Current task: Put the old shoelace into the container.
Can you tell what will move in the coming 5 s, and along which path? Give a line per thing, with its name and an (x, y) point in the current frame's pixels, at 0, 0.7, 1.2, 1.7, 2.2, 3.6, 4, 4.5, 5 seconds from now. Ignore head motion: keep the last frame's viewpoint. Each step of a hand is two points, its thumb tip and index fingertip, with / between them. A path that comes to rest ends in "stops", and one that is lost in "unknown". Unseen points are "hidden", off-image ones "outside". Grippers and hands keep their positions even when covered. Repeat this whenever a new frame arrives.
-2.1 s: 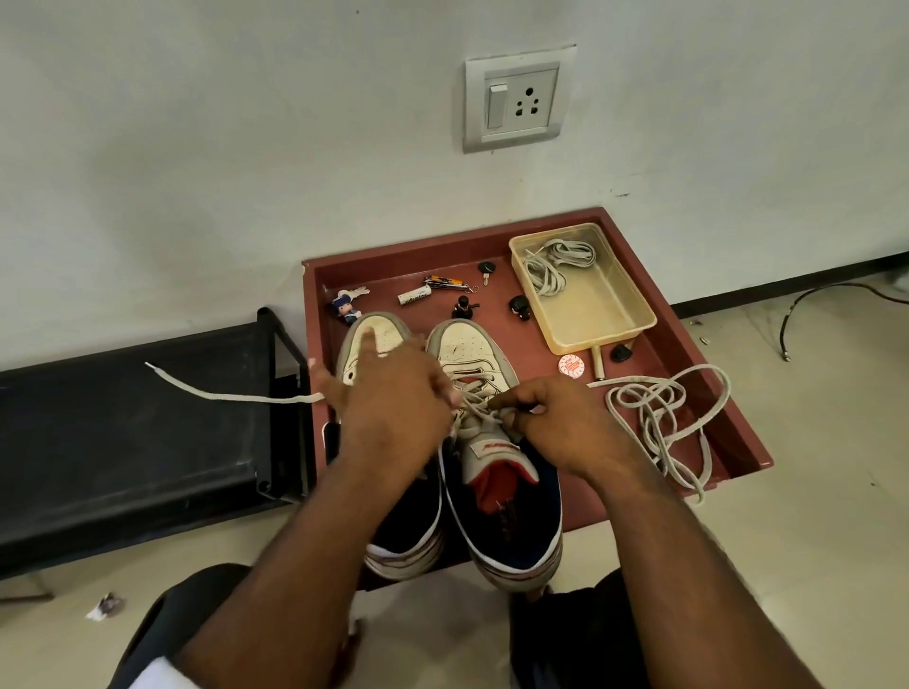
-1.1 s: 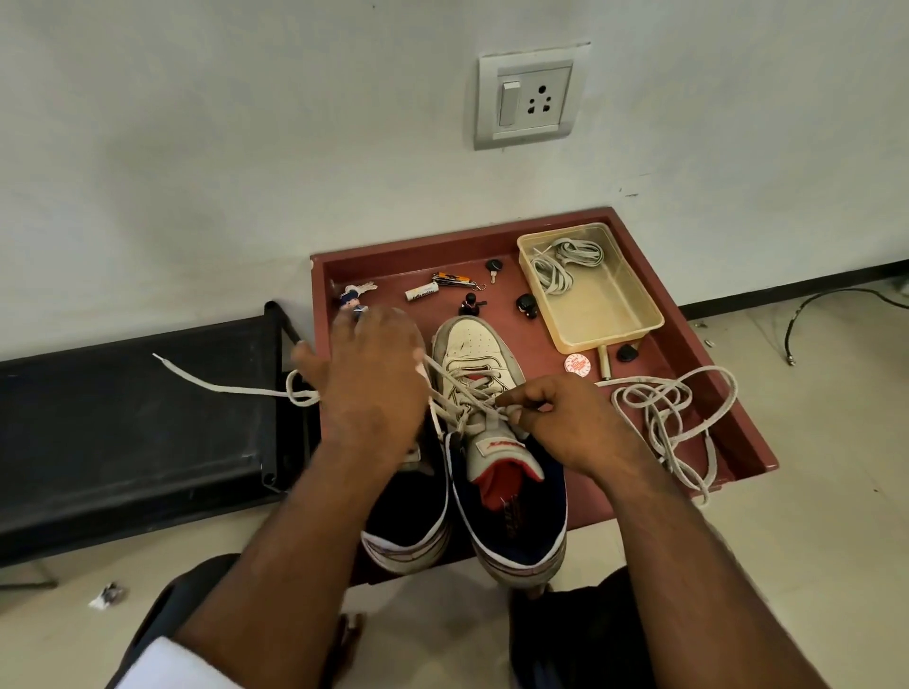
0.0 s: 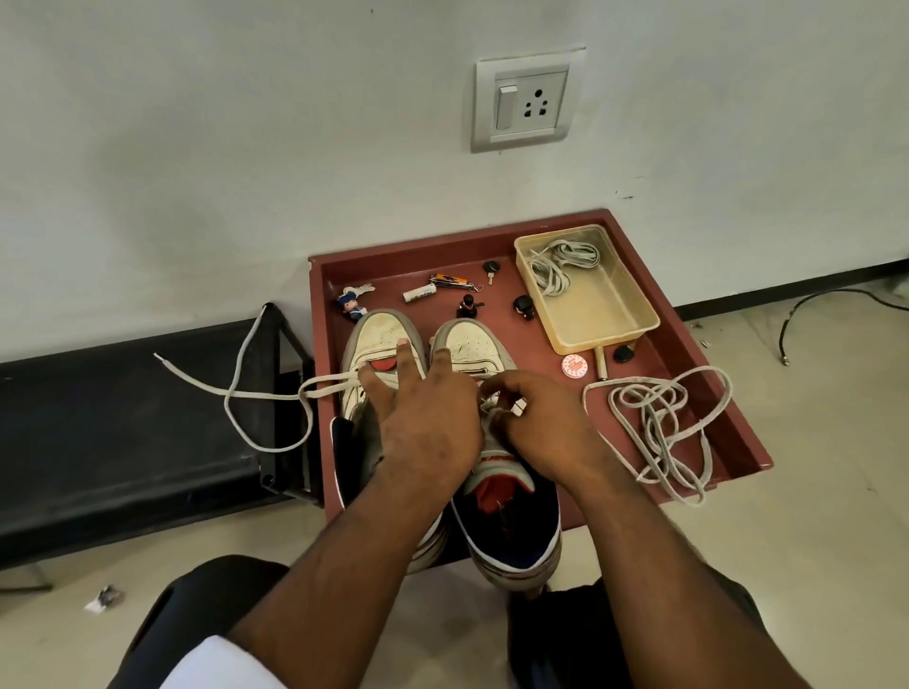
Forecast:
white and navy sneaker: (496, 457) (496, 457) (495, 453) (495, 454) (494, 453) (496, 455) (506, 454) (514, 459) (502, 464)
old white shoelace: (490, 399) (492, 396) (494, 396) (491, 402) (494, 399) (491, 397) (503, 399) (514, 406) (502, 407)
left hand: (466, 410)/(473, 398) (472, 410)/(480, 403) (476, 414)/(477, 406) (471, 415)/(475, 405) (474, 416)/(476, 409) (481, 412)/(480, 365) (462, 417)/(490, 385) (495, 402)/(493, 386) (486, 406)/(482, 394)
right hand: (498, 416)/(474, 395) (498, 401)/(485, 394) (509, 399)/(498, 397) (499, 412)/(489, 396) (494, 406)/(488, 371) (524, 381)/(535, 360) (530, 406)/(524, 402) (519, 412)/(505, 404) (516, 414)/(498, 415)

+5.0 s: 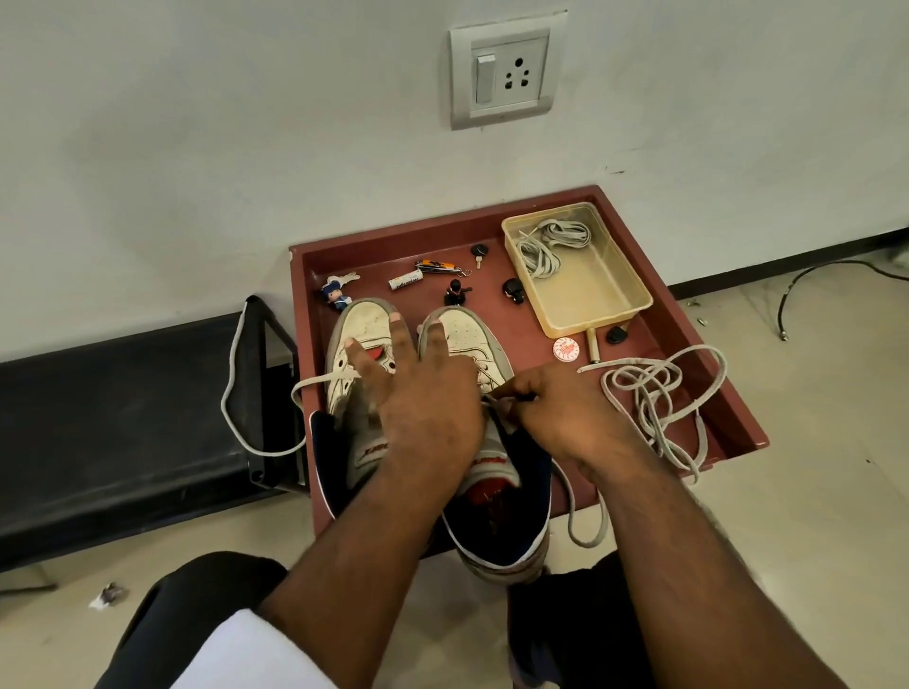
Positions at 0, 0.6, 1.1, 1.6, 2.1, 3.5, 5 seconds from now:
old white shoelace: (490, 393) (483, 389) (442, 379) (486, 389) (424, 379) (439, 382) (480, 387)
left hand: (473, 393)/(470, 381) (464, 382)/(470, 361) (337, 335)/(344, 342) (458, 391)/(462, 380) (200, 293)/(200, 294) (316, 315)/(336, 298) (446, 399)/(430, 400)
right hand: (504, 400)/(486, 402) (500, 394)/(486, 393) (500, 398)/(486, 397) (504, 397)/(487, 399) (500, 396)/(492, 402) (503, 402)/(500, 399) (534, 352)/(531, 351)

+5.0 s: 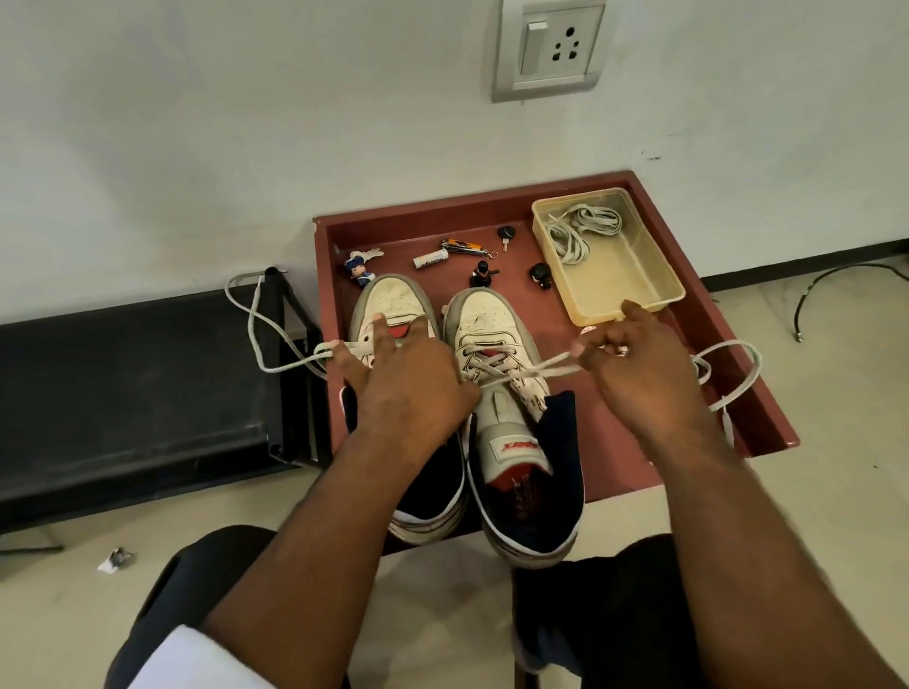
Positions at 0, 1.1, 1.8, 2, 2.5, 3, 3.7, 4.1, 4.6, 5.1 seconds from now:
white and navy sneaker: (511, 430) (510, 430) (510, 432) (510, 430) (510, 431) (525, 439) (519, 447) (515, 446) (527, 446) (515, 444)
old white shoelace: (511, 372) (496, 371) (482, 363) (538, 382) (509, 365) (513, 375) (506, 384) (495, 381) (525, 392) (484, 374)
left hand: (475, 383)/(457, 383) (467, 381)/(456, 392) (471, 378)/(454, 395) (475, 376)/(448, 397) (488, 367)/(497, 350) (484, 388)/(502, 377) (501, 383)/(478, 375) (479, 372)/(466, 368) (498, 378)/(500, 358) (428, 317)/(417, 268)
right hand: (570, 339)/(567, 338) (526, 358)/(524, 362) (495, 360)/(491, 368) (678, 265)/(690, 280) (526, 340)/(535, 338) (543, 397)/(529, 381) (534, 401)/(511, 388) stops

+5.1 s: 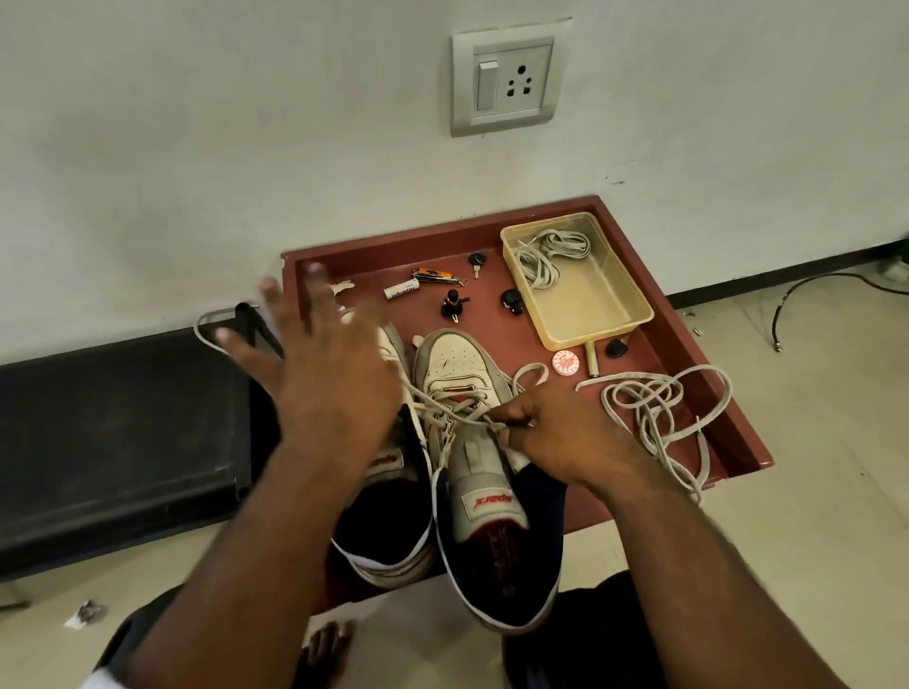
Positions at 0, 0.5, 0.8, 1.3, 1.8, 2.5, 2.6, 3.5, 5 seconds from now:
old white shoelace: (452, 408) (469, 406) (445, 405) (501, 423) (429, 400) (450, 405) (449, 405) (447, 406) (472, 409)
left hand: (391, 353)/(378, 303) (452, 391)/(446, 389) (363, 328)/(339, 297) (472, 416)/(477, 393) (269, 269)/(225, 250) (344, 336)/(346, 307) (316, 310)/(257, 246) (426, 426)/(415, 407) (429, 432)/(418, 420)
right hand: (501, 431)/(481, 413) (497, 435)/(480, 426) (501, 429)/(482, 413) (501, 430)/(485, 410) (494, 442)/(487, 417) (498, 441)/(508, 430) (489, 436)/(502, 421) (442, 426)/(452, 413) (634, 313)/(628, 312)

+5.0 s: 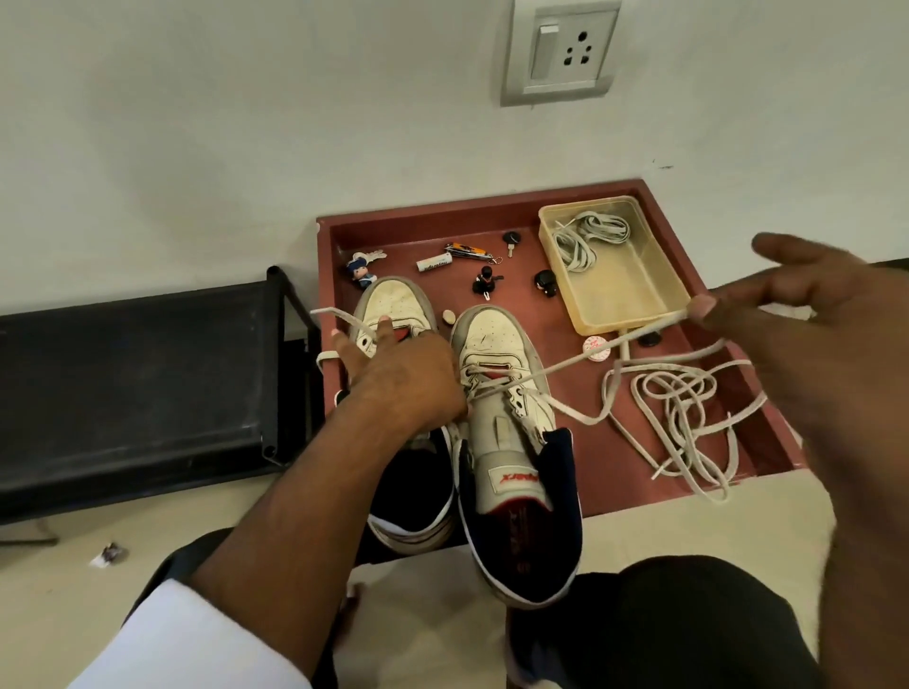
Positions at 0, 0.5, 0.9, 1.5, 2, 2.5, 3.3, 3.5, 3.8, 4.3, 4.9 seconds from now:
old white shoelace: (514, 382) (488, 382) (528, 395) (496, 385) (504, 379) (512, 375) (515, 369) (525, 361) (525, 364) (535, 363) (544, 352)
left hand: (458, 406)/(447, 393) (458, 411)/(442, 393) (462, 414)/(439, 391) (450, 402)/(472, 351) (486, 388)/(495, 355) (504, 378)/(510, 377) (502, 401)/(514, 330) (489, 400)/(514, 332) (490, 395)/(509, 329) (490, 389)/(511, 331) (493, 378)/(506, 336)
right hand: (692, 295)/(689, 293) (503, 379)/(501, 389) (596, 324)/(623, 325) (532, 414)/(552, 411) (523, 388)/(517, 384) (513, 401)/(513, 369) (521, 374)/(524, 384) (549, 364)/(545, 358) (544, 367)/(538, 370) (565, 354)/(567, 364) (598, 329)/(602, 354)

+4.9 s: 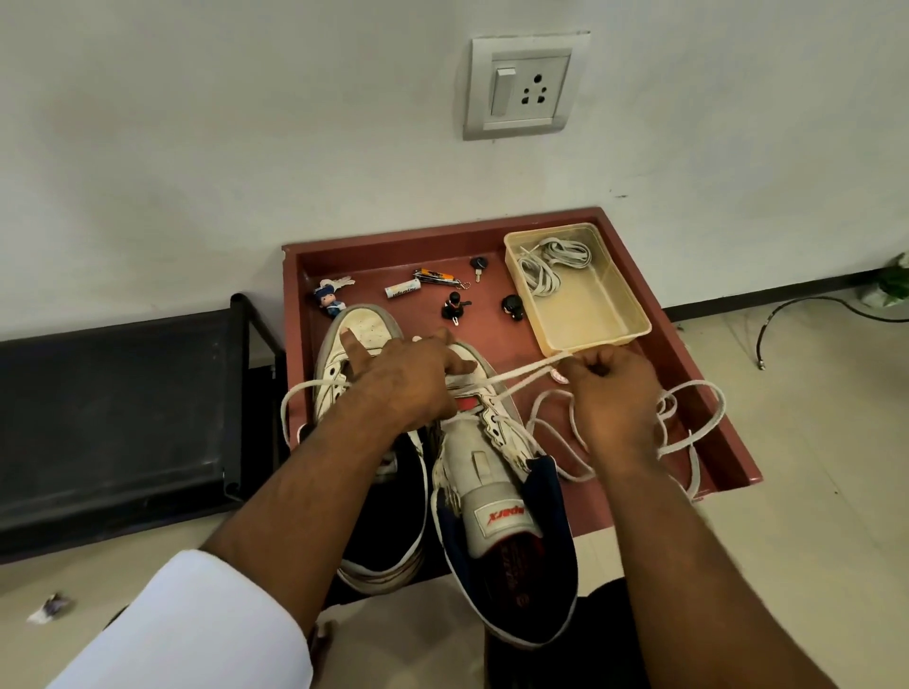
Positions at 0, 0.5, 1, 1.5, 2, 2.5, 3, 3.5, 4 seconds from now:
old white shoelace: (511, 378) (520, 384) (526, 388) (484, 396) (520, 394) (535, 391) (490, 405) (537, 397) (453, 400)
left hand: (463, 404)/(474, 361) (464, 404)/(476, 353) (461, 403)/(476, 353) (461, 401)/(474, 353) (461, 399)/(475, 352) (472, 394)/(475, 353) (462, 396)/(474, 355) (455, 401)/(472, 358) (431, 391)/(422, 390)
right hand: (562, 354)/(567, 378) (594, 358)/(590, 384) (619, 351)/(617, 365) (493, 406)/(494, 408) (553, 393)/(555, 380) (677, 364)/(671, 356) (510, 399)/(488, 404) (638, 398)/(640, 377) (458, 435)/(460, 414)

